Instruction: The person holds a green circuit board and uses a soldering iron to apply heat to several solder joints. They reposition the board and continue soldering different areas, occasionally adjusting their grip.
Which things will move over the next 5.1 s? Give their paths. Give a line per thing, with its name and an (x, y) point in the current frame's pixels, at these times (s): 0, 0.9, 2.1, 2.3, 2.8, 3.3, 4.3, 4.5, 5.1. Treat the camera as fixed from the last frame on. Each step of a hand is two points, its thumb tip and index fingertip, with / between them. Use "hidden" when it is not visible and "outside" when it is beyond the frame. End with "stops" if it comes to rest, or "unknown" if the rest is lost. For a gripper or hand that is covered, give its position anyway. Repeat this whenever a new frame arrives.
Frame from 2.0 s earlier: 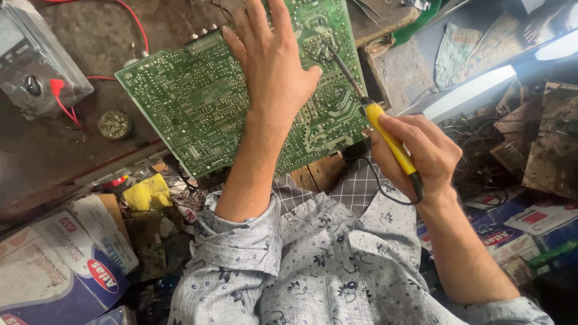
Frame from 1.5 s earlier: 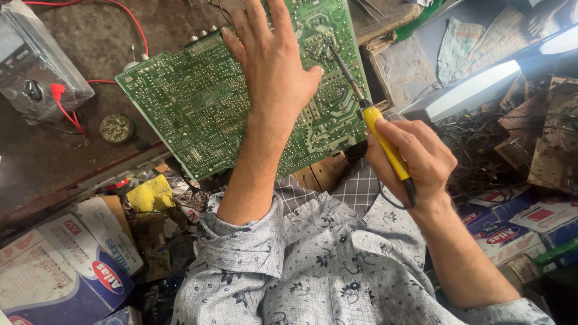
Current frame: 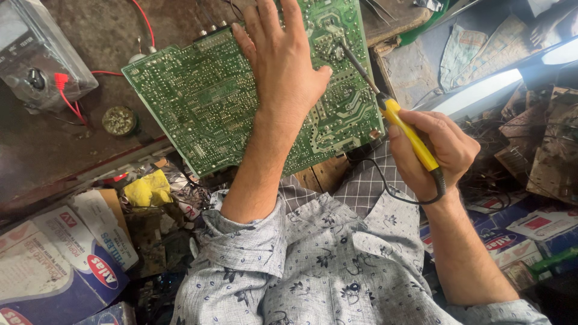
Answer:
yellow-handled soldering iron: (393, 113) (391, 112) (388, 122) (387, 120) (384, 125) (381, 119) (384, 125) (384, 126) (388, 128)
right hand: (397, 123)/(403, 112) (397, 125)/(403, 114) (390, 132)/(398, 119) (388, 132)/(397, 118) (384, 137)/(392, 124) (381, 133)/(388, 120) (385, 141)/(392, 129) (385, 139)/(392, 127) (388, 144)/(396, 132)

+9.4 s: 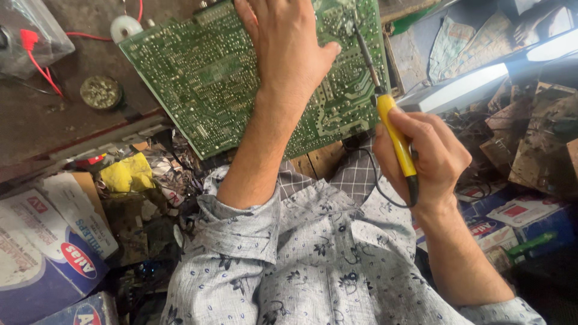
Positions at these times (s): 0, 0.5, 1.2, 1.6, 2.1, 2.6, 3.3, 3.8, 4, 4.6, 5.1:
large green circuit board: (261, 63) (262, 64) (263, 64) (263, 64) (263, 64) (261, 62) (263, 63) (261, 62) (261, 61) (252, 70) (244, 73)
yellow-handled soldering iron: (387, 107) (390, 110) (385, 105) (385, 109) (385, 107) (386, 104) (385, 105) (395, 95) (427, 108) (422, 135) (421, 144)
right hand: (381, 124)/(394, 111) (388, 127)/(400, 114) (384, 123)/(394, 110) (381, 123)/(392, 111) (382, 124)/(393, 113) (382, 120)/(395, 108) (384, 122)/(396, 110) (393, 111)/(407, 102) (427, 127)/(442, 120) (425, 147)/(436, 141) (432, 153)/(432, 148)

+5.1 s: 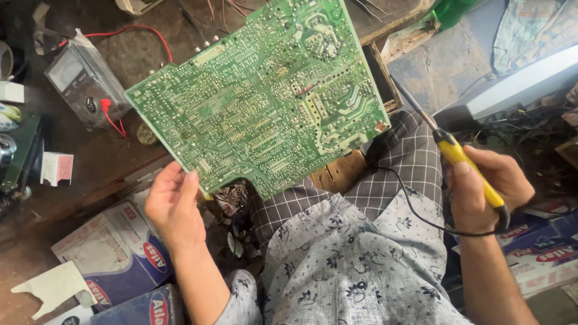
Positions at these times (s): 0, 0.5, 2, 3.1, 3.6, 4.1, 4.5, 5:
large green circuit board: (266, 101) (260, 109) (259, 113) (257, 103) stops
yellow-handled soldering iron: (453, 153) (430, 113) (406, 125) (391, 129) (404, 129) (400, 122) (399, 126) (395, 128)
left hand: (194, 175)/(185, 160) (187, 190)/(170, 172) (189, 191)/(160, 157) (189, 191)/(156, 160) (189, 186)/(159, 158) (190, 185)/(160, 157) (189, 187)/(160, 159) (190, 190)/(159, 161)
right hand: (466, 162)/(468, 157) (449, 119)/(440, 117) (420, 133)/(419, 126) (406, 136)/(401, 129) (422, 136)/(416, 129) (418, 128)/(413, 120) (413, 133)/(413, 124) (412, 136)/(406, 130)

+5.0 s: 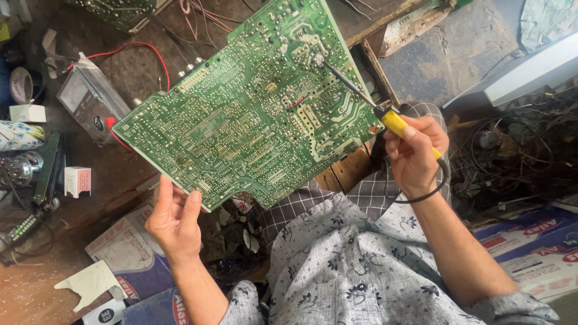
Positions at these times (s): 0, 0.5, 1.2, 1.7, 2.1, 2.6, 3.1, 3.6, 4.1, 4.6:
large green circuit board: (256, 107) (254, 106) (255, 107) (254, 107) (254, 108) (253, 109) (253, 108) (278, 96) (296, 83) (272, 101)
yellow-handled soldering iron: (393, 121) (388, 125) (390, 123) (414, 116) (401, 112) (397, 113) (455, 124) (546, 58) outside hidden
left hand: (197, 192)/(168, 167) (196, 195)/(166, 169) (197, 195)/(167, 170) (196, 195)/(166, 169) (197, 197)/(166, 170) (195, 199)/(164, 172) (195, 200)/(163, 174) (217, 176)/(191, 152) (239, 162)/(216, 140) (220, 182)/(193, 154)
right hand: (410, 128)/(404, 122) (401, 134)/(402, 123) (409, 131)/(408, 121) (433, 121)/(430, 115) (419, 119)/(415, 110) (413, 124)/(408, 116) (475, 136)/(475, 128) (559, 106)/(559, 80) outside outside

